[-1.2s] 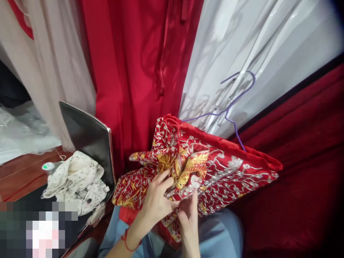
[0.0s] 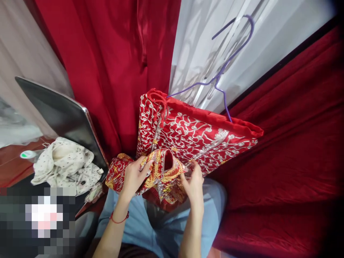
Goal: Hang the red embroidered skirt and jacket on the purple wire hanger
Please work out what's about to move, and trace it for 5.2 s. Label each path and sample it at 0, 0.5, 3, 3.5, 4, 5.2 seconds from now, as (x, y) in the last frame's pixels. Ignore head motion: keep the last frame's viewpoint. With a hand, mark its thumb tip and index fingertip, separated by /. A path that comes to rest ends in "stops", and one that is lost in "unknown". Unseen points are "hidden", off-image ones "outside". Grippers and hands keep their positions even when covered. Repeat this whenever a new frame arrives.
red and gold embroidered jacket: (153, 176) (138, 152) (156, 100) (144, 101) (149, 108) (172, 103)
red skirt with silver embroidery: (193, 140) (193, 140) (193, 140) (193, 140) (180, 162) (186, 170)
purple wire hanger: (218, 77) (218, 77) (218, 77) (218, 77) (223, 69) (218, 70)
left hand: (151, 162)/(149, 163) (141, 139)/(138, 134) (137, 85)/(126, 87) (140, 99)/(126, 112) (237, 109)/(228, 102) (230, 94)/(219, 99)
right hand: (184, 171)/(189, 164) (148, 129)/(148, 133) unknown

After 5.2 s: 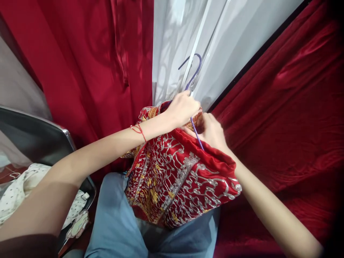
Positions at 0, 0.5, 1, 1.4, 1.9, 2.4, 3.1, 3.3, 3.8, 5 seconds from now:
red and gold embroidered jacket: (153, 118) (170, 126) (183, 130) (191, 136) (161, 138) (151, 146) (155, 155) (144, 159) (159, 147) (168, 151)
red skirt with silver embroidery: (175, 179) (170, 181) (168, 180) (166, 180) (168, 173) (168, 173) (168, 173) (166, 172) (171, 176) (169, 176)
purple wire hanger: (188, 89) (184, 87) (184, 88) (186, 86) (182, 95) stops
left hand: (199, 108)/(192, 111) (199, 112)/(188, 110) (197, 115)/(195, 105) (189, 116)/(201, 99) (158, 113)/(149, 114) (154, 114)/(138, 121) (154, 120)/(142, 117) (167, 139)/(165, 129) (221, 142)/(217, 138) (174, 123)/(170, 121)
right hand: (184, 125)/(194, 118) (205, 137)/(205, 132) (234, 144)/(239, 135) (222, 158)/(219, 155) (227, 154)/(226, 147) (220, 145)/(221, 136) (206, 158)/(205, 155) (240, 151)/(231, 156) (262, 140)/(257, 144) (257, 158)/(251, 158)

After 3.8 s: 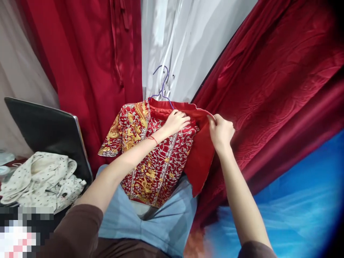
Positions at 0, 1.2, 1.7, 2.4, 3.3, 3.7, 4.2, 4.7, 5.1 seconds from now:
red and gold embroidered jacket: (148, 129) (154, 131) (143, 136) (150, 138) (143, 131) (148, 136) (147, 135) (147, 140) (149, 134)
red skirt with silver embroidery: (160, 161) (159, 158) (132, 197) stops
left hand: (190, 122)/(188, 121) (158, 111)/(156, 111) (140, 112)/(138, 103) (140, 110)/(133, 109) (140, 90)/(136, 98) (130, 112)/(126, 106) (114, 100)/(115, 107) (124, 127)/(112, 121) (133, 160)/(133, 161)
right hand: (210, 116)/(210, 121) (208, 127)/(207, 130) (188, 127)/(193, 127) (171, 132)/(170, 128) (174, 129)/(173, 130) (167, 131)/(170, 134) (188, 119)/(187, 123) (179, 133)/(189, 131) (158, 160)/(160, 160)

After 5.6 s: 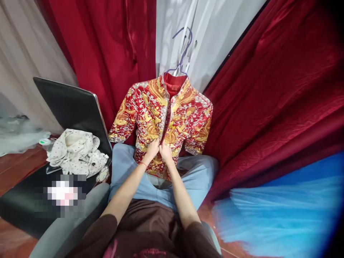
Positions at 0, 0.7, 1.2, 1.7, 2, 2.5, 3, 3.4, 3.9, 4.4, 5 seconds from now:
left hand: (159, 145)/(162, 142) (149, 148)/(149, 147) (157, 153)/(155, 152) (156, 155)/(156, 153) (158, 156)/(158, 153) (159, 157)/(159, 155) (161, 158)/(160, 158) (161, 159)/(160, 155) (159, 156)/(157, 153) (160, 156)/(159, 153) (160, 160)/(160, 158)
right hand: (161, 145)/(160, 144) (165, 153)/(166, 156) (162, 154)/(164, 154) (163, 155)/(165, 158) (160, 156)/(162, 158) (161, 157)/(162, 160) (161, 157)/(164, 160) (162, 156)/(164, 160) (160, 155)/(161, 157) unknown

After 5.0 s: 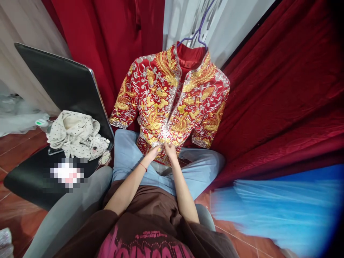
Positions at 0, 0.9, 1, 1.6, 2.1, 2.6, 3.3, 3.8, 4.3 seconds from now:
left hand: (162, 146)/(162, 144) (163, 145)/(161, 145) (164, 146)/(161, 148) (166, 132)/(166, 130) (169, 129)/(168, 130) (160, 85)/(157, 85) (141, 52)/(139, 55) (136, 95)/(135, 93) (130, 128)/(132, 124)
right hand: (164, 143)/(163, 148) (166, 123)/(166, 129) (165, 123)/(165, 129) (170, 115)/(167, 122) (183, 63)/(177, 74) (179, 75)/(188, 84) (226, 75)/(223, 86) (211, 114)/(214, 110) unknown

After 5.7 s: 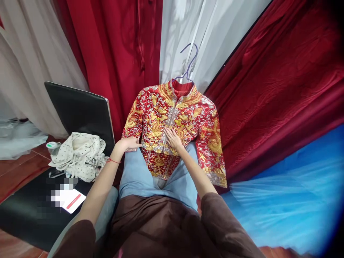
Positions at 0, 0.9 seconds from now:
left hand: (142, 146)/(137, 149) (169, 108)/(169, 103)
right hand: (167, 140)/(164, 130) (170, 110)/(169, 110)

